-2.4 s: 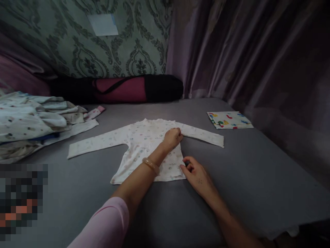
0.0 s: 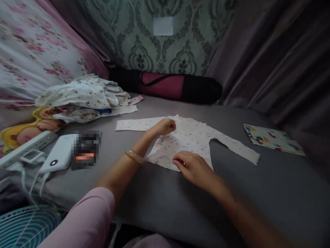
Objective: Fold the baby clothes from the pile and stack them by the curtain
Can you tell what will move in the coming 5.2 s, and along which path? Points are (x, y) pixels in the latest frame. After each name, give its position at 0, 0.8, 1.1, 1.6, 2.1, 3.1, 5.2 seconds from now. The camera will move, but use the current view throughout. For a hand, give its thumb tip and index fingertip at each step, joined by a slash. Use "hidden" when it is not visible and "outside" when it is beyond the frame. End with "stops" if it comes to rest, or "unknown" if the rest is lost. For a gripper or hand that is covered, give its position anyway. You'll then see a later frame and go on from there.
left hand: (173, 129)/(176, 131) (157, 129)/(162, 131) (155, 130)/(160, 133) (162, 134)/(166, 129) (160, 132)/(165, 129) (162, 166)/(171, 153) (210, 136)/(208, 128)
right hand: (176, 161)/(173, 165) (154, 157)/(153, 161) (155, 160)/(153, 166) (168, 141)/(168, 131) (161, 179)/(152, 164) (201, 193)/(193, 172) (231, 105)/(230, 105)

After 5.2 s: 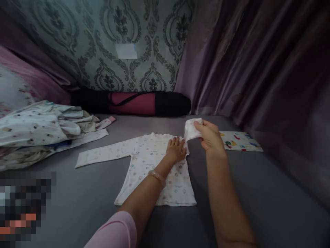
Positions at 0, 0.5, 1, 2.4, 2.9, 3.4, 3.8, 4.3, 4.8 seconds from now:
left hand: (186, 149)/(183, 141) (177, 143)/(179, 138) unknown
right hand: (193, 121)/(193, 121) (188, 122)/(186, 122) (160, 131)/(157, 135) (153, 151)/(156, 141) (170, 146)/(178, 140) (160, 144)/(164, 136) (161, 146)/(169, 139) (174, 146)/(178, 138) (172, 151)/(172, 142)

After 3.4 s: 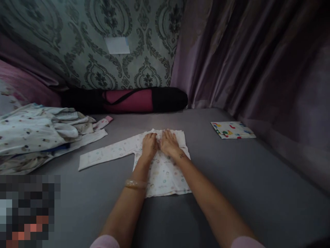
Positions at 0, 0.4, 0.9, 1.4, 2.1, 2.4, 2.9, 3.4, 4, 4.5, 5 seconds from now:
left hand: (155, 140)/(158, 135) (152, 144)/(154, 136) (150, 143)/(150, 136) (151, 142)/(151, 136) (141, 143)/(140, 135) (96, 151)/(89, 150) (91, 154)/(83, 157) (84, 144)/(83, 148) (118, 116)/(118, 120) (152, 124)/(157, 128) (141, 144)/(145, 135)
right hand: (163, 140)/(165, 132) (164, 142)/(170, 134) (176, 140)/(179, 133) (174, 145)/(173, 137) (186, 196)/(175, 180) (185, 200)/(177, 198) (144, 145)/(144, 137) (135, 147)/(139, 137) (144, 135)/(143, 134) unknown

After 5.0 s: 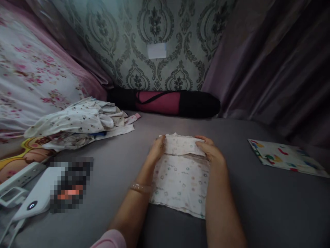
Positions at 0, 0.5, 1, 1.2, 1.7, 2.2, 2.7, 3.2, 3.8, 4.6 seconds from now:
left hand: (161, 146)/(166, 138) (161, 149)/(166, 140) (169, 144)/(172, 138) (167, 145)/(171, 140) (170, 145)/(166, 138) (169, 145)/(166, 138) (178, 179)/(182, 163) (165, 202)/(176, 183) (141, 215)/(155, 198) (139, 199)/(149, 198)
right hand: (196, 145)/(194, 138) (203, 149)/(201, 142) (175, 146)/(171, 137) (169, 148)/(169, 139) (180, 150)/(185, 142) (195, 154)/(199, 145) (188, 177)/(184, 161) (190, 214)/(181, 192) outside/(194, 228) (228, 230)/(216, 214)

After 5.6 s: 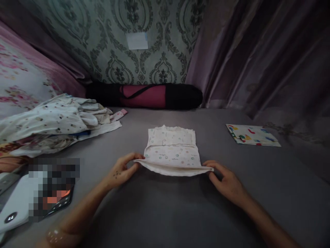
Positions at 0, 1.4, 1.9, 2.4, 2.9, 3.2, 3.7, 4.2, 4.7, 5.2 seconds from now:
white patterned long-sleeve baby shirt: (172, 151) (172, 137) stops
left hand: (140, 162)/(143, 160) (152, 128)/(152, 128) (151, 126)/(151, 127) (152, 128)/(150, 130) (155, 129)/(153, 125) (169, 133)/(168, 126) (168, 135)/(163, 127) (162, 135)/(154, 128) (154, 137)/(151, 130) (152, 139)/(150, 134)
right hand: (210, 171)/(205, 168) (195, 130)/(194, 129) (196, 129)/(196, 129) (196, 130)/(196, 132) (196, 128)/(195, 125) (170, 134)/(168, 127) (171, 135)/(173, 128) (182, 135)/(186, 129) (191, 138)/(194, 132) (181, 135)/(185, 127)

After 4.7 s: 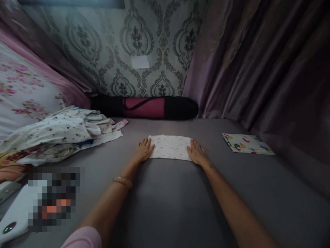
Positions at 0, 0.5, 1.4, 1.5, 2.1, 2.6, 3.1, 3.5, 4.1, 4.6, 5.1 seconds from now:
left hand: (153, 146)/(150, 139) (151, 148)/(150, 143) (152, 150)/(149, 144) (152, 150)/(149, 144) (152, 149)/(149, 144) (149, 148)/(149, 144) (145, 148)/(148, 144) (143, 145)/(145, 142) (161, 144)/(160, 139) (159, 144)/(153, 138) (150, 147)/(145, 147)
right hand: (189, 147)/(191, 141) (179, 143)/(182, 136) (169, 144)/(173, 137) (170, 144)/(173, 138) (160, 144)/(163, 137) (154, 143)/(157, 136) (151, 143)/(153, 136) (146, 146)/(147, 140) (166, 145)/(168, 138) (180, 146)/(183, 139) (193, 148)/(195, 149)

